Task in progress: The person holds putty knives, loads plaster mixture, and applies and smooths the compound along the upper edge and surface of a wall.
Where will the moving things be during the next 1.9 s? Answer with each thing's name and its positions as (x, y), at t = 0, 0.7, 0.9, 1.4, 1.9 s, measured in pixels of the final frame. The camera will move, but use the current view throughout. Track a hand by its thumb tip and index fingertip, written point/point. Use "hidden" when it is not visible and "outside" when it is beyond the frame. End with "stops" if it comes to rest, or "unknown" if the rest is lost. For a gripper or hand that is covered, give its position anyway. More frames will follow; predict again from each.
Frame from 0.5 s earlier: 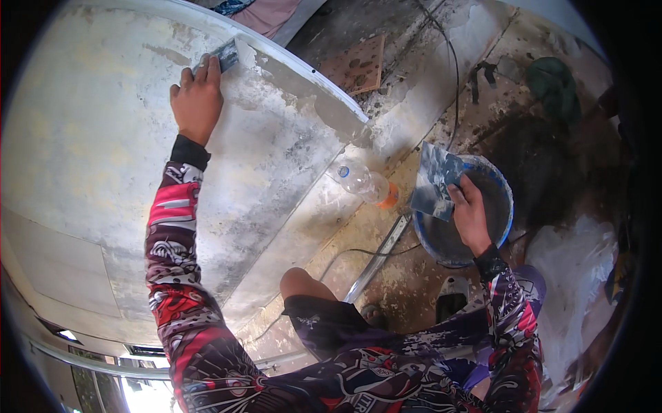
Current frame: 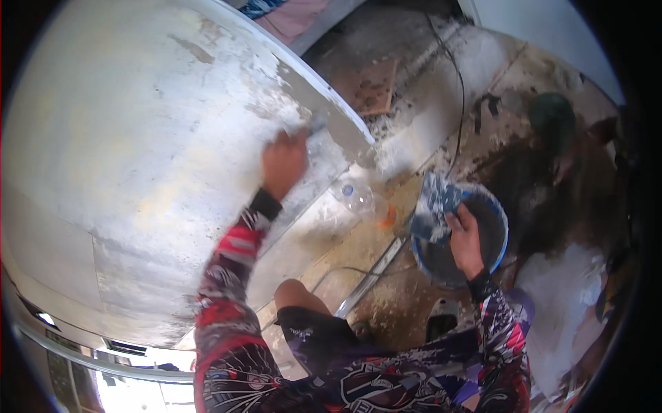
small blue steel putty knife: (314, 125) (414, 265) (432, 273) hidden hidden
wide plaster-smeared putty knife: (437, 208) (470, 211) (489, 216) (543, 316) (508, 302)
left hand: (297, 146)/(299, 132) (402, 261)/(413, 255) (411, 278)/(428, 263) (419, 270)/(438, 265) (423, 292)/(436, 289)
right hand: (449, 212)/(451, 203) (479, 224)/(477, 206) (503, 237)/(506, 218) (540, 354)/(544, 341) (517, 326)/(521, 312)

